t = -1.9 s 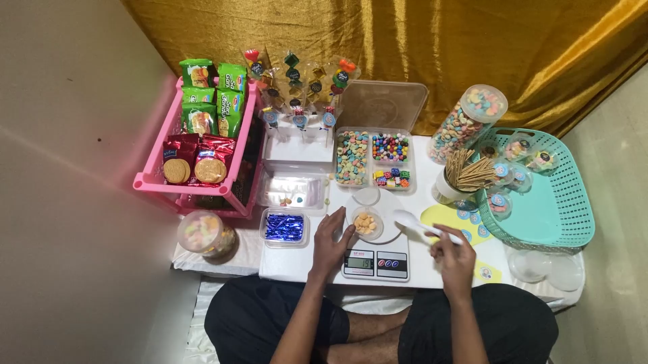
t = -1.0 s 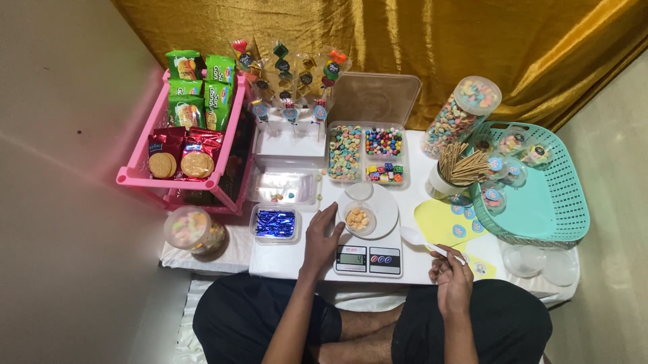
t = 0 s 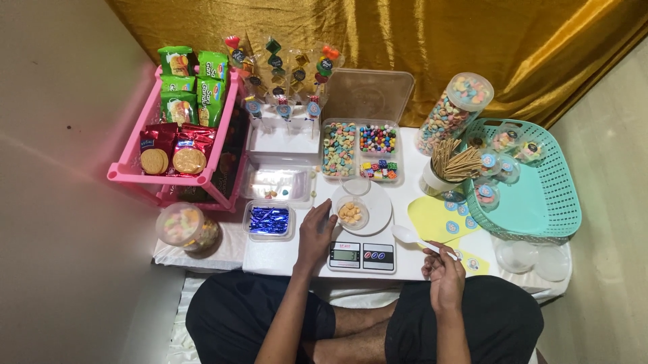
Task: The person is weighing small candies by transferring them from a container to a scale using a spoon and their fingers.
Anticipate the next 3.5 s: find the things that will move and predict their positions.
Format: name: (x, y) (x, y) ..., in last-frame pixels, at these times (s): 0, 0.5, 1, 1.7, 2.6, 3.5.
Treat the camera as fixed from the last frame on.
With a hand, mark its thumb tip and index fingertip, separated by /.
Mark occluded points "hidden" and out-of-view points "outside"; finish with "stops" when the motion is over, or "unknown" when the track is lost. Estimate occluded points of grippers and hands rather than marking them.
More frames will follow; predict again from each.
white plastic spoon: (421, 242) (421, 241) (420, 241) (420, 242) (422, 242) (360, 142)
left hand: (338, 217)/(331, 202) (332, 216)/(332, 203) (329, 216)/(331, 203) (329, 216)/(331, 204) (327, 217)/(330, 205) (323, 213)/(330, 204)
right hand: (442, 252)/(435, 242) (443, 251)/(434, 242) (443, 251)/(433, 242) (443, 252)/(433, 242) (448, 254)/(440, 247) (366, 144)/(360, 140)

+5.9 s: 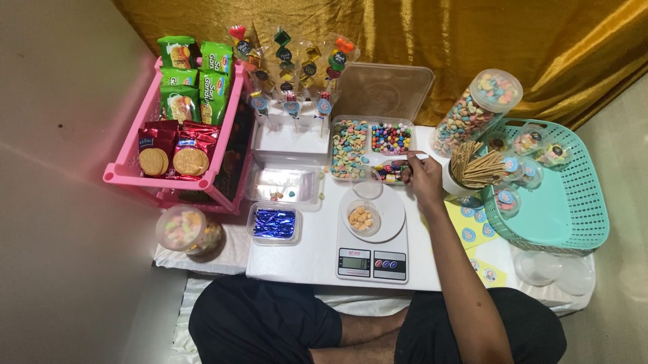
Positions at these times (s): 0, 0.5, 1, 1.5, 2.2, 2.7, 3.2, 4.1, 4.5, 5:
white plastic spoon: (390, 157) (403, 201) (395, 217) (392, 216) (371, 146) (367, 143) (372, 142) (392, 193) (397, 211) (394, 211)
right hand: (413, 154)/(404, 155) (427, 194)/(416, 195) (417, 214)/(406, 212) (412, 218)/(402, 212) (378, 144)/(371, 143) (376, 140)/(367, 143) (391, 137)/(385, 145) (421, 187)/(409, 188) (418, 210)/(405, 207) (417, 212)/(405, 208)

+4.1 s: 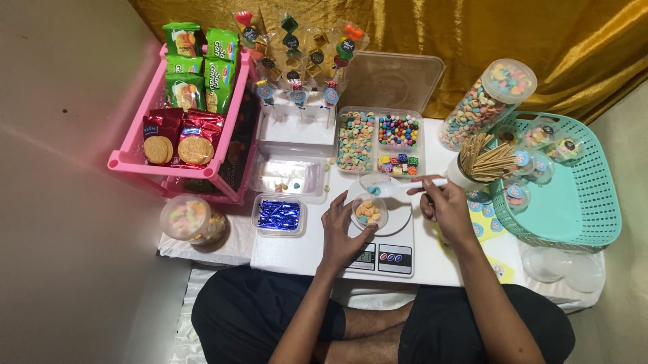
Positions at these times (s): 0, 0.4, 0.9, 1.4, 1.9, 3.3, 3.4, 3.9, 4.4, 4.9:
white plastic spoon: (399, 187) (404, 205) (400, 205) (397, 159) (381, 136) (391, 140) (390, 142) (386, 144) (387, 145) (405, 178)
right hand: (428, 181)/(416, 182) (425, 205)/(412, 201) (425, 206)/(412, 202) (419, 157)/(409, 156) (389, 134)/(387, 138) (407, 139)/(402, 142) (405, 139)/(401, 142) (405, 142)/(398, 144) (403, 144)/(397, 145) (427, 169)/(417, 174)

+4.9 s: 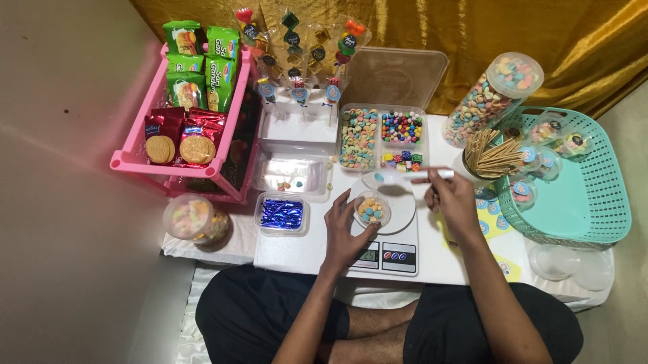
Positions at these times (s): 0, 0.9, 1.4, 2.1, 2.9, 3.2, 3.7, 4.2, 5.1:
white plastic spoon: (409, 176) (396, 214) (413, 161) (374, 133) (366, 140) (374, 139) (370, 138) (376, 136) (379, 131)
right hand: (432, 167)/(422, 172) (415, 215)/(402, 211) (432, 161)/(421, 160) (372, 135)/(372, 136) (370, 144)/(365, 143) (374, 132)/(375, 136) (369, 138)/(368, 141) (383, 132)/(376, 135) (393, 132)/(383, 129)

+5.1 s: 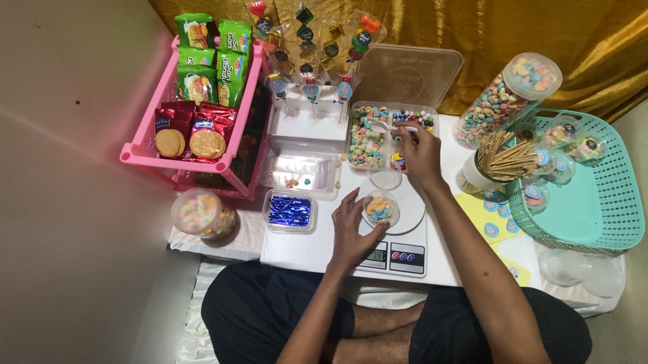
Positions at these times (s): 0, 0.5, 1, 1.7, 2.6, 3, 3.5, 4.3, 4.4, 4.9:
white plastic spoon: (392, 128) (388, 130) (392, 125) (401, 138) (395, 141) (407, 140) (415, 201) (411, 205) (414, 202) (414, 136)
right hand: (406, 130)/(395, 126) (398, 129)/(389, 127) (412, 126)/(405, 125) (422, 139)/(413, 139) (414, 136)/(406, 143) (428, 140)/(418, 140) (440, 196)/(427, 194) (433, 203)/(421, 200) (438, 200)/(426, 197) (428, 134)/(419, 132)

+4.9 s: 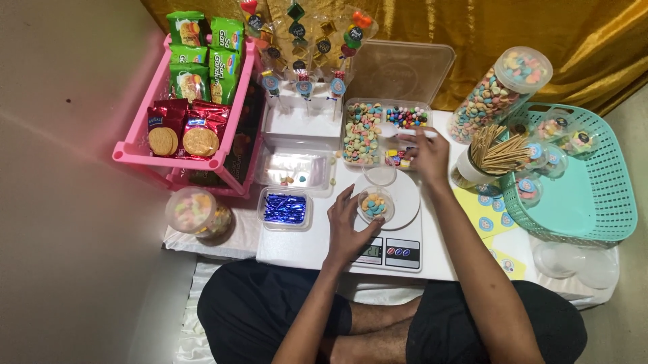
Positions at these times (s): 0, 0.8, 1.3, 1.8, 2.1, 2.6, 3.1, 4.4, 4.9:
white plastic spoon: (406, 131) (388, 125) (389, 127) (387, 128) (383, 128) (386, 127) (385, 129) (372, 129) (376, 132)
right hand: (419, 129)/(411, 128) (405, 125)/(397, 127) (404, 125)/(396, 125) (405, 127)/(392, 131) (400, 123)/(386, 132) (405, 125)/(391, 132) (402, 128)/(393, 127) (384, 126)/(373, 128) (392, 129)/(378, 133)

